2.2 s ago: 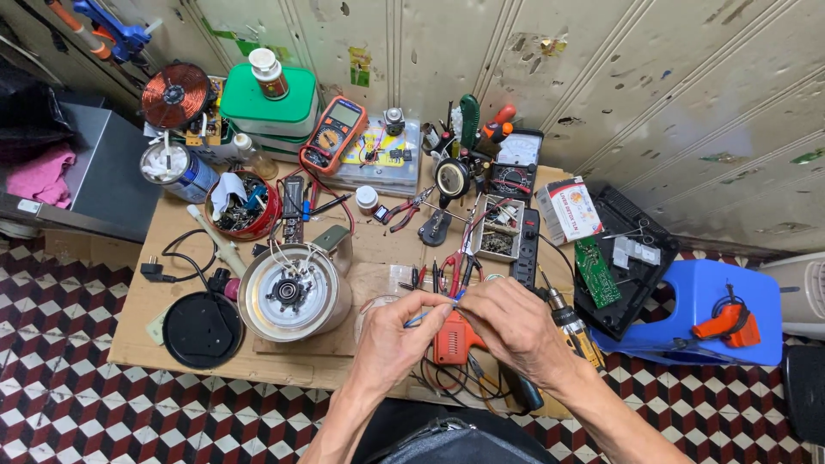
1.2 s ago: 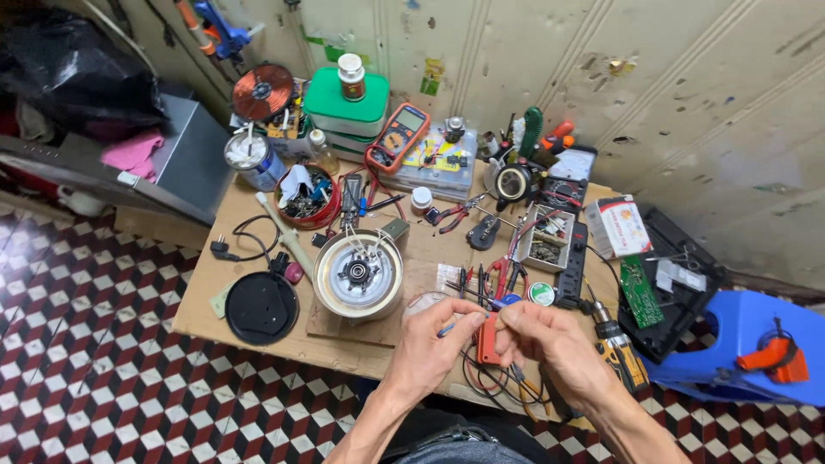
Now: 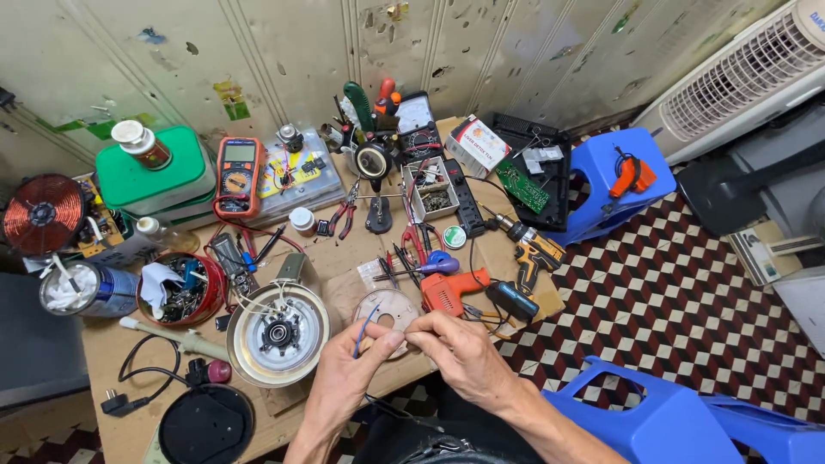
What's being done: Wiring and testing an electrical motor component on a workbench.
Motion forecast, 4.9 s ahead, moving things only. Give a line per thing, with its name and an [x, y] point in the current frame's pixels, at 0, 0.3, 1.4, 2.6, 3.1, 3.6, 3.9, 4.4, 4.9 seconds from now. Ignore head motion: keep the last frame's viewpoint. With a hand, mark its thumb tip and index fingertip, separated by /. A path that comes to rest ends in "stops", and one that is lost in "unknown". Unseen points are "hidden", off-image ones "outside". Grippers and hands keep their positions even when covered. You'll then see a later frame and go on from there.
thin blue and black wire with indicator lamp: [367, 335] [386, 327] [321, 409] [323, 392] [361, 354] [400, 265] [423, 252] [379, 253] [368, 257]
black power cord with alligator clips: [487, 320] [487, 320] [487, 320] [483, 283] [528, 191] [482, 219] [470, 167] [470, 118] [452, 140]
left hand: [395, 339]/[397, 346] [408, 332]/[408, 329] [331, 375]/[340, 375] [316, 358]/[337, 363] [372, 318]/[377, 337] [380, 232]/[398, 231] [434, 224]/[451, 224] [392, 221]/[395, 211] [378, 226]/[389, 221]
right hand: [413, 340]/[413, 332] [432, 321]/[427, 336] [471, 325]/[471, 324] [477, 266]/[479, 264] [550, 149]/[537, 154] [524, 237]/[517, 239] [464, 181]/[436, 198] [444, 172]/[430, 183] [431, 191]/[419, 196]

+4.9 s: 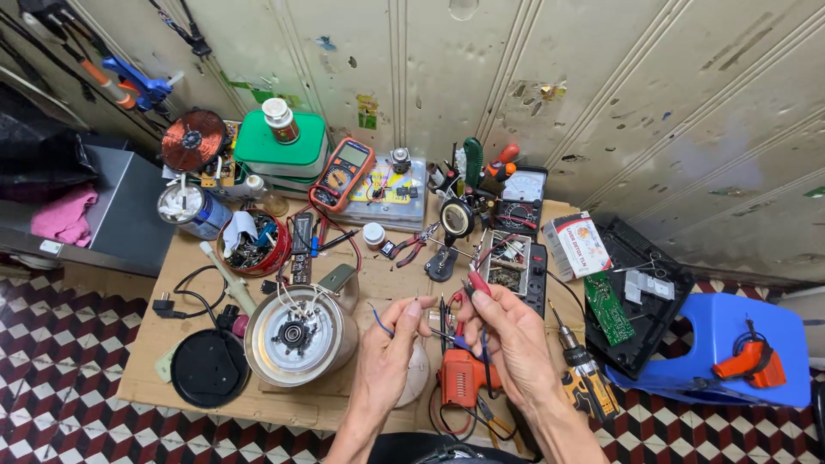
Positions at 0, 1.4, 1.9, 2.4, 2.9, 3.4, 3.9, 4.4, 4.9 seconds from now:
thin blue and black wire with indicator lamp: [388, 329] [389, 332] [389, 327] [410, 333] [415, 338] [419, 347] [420, 349] [420, 349] [441, 320]
black power cord with alligator clips: [482, 322] [463, 341] [468, 339] [467, 346] [464, 351] [468, 366] [466, 368] [465, 369] [492, 369]
left hand: [412, 306]/[429, 303] [423, 316]/[428, 310] [424, 314]/[424, 302] [406, 304]/[413, 286] [416, 307]/[423, 307] [419, 315]/[427, 319] [425, 320]/[428, 320] [426, 321]/[430, 324] [364, 335]/[392, 364]
right hand: [482, 299]/[469, 295] [450, 320]/[443, 317] [463, 311]/[446, 310] [477, 309]/[456, 311] [461, 321]/[447, 318] [453, 333]/[450, 327] [453, 335]/[447, 330] [450, 336]/[445, 331] [482, 330]/[471, 322]

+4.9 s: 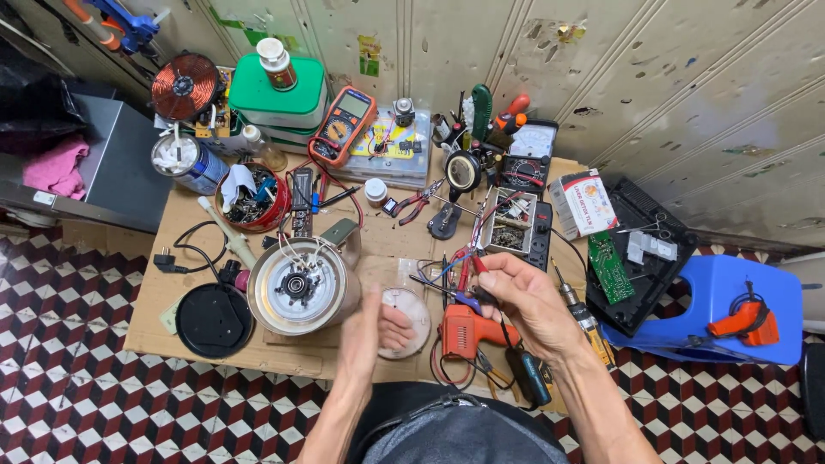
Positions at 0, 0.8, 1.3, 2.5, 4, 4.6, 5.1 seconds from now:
thin blue and black wire with indicator lamp: [445, 268] [392, 278] [379, 276] [371, 290] [372, 282] [389, 275] [392, 274]
black power cord with alligator clips: [496, 316] [452, 364] [454, 354] [482, 341] stops
left hand: [367, 284]/[394, 312] [399, 253]/[404, 254] [381, 257]/[385, 253] [366, 267]/[373, 265] [374, 276]/[384, 277] [391, 284]/[388, 276] [393, 286]/[390, 273]
right hand: [487, 277]/[475, 270] [452, 342]/[455, 323] [501, 304]/[507, 299] [548, 269]/[553, 262] [539, 273]/[545, 273] stops

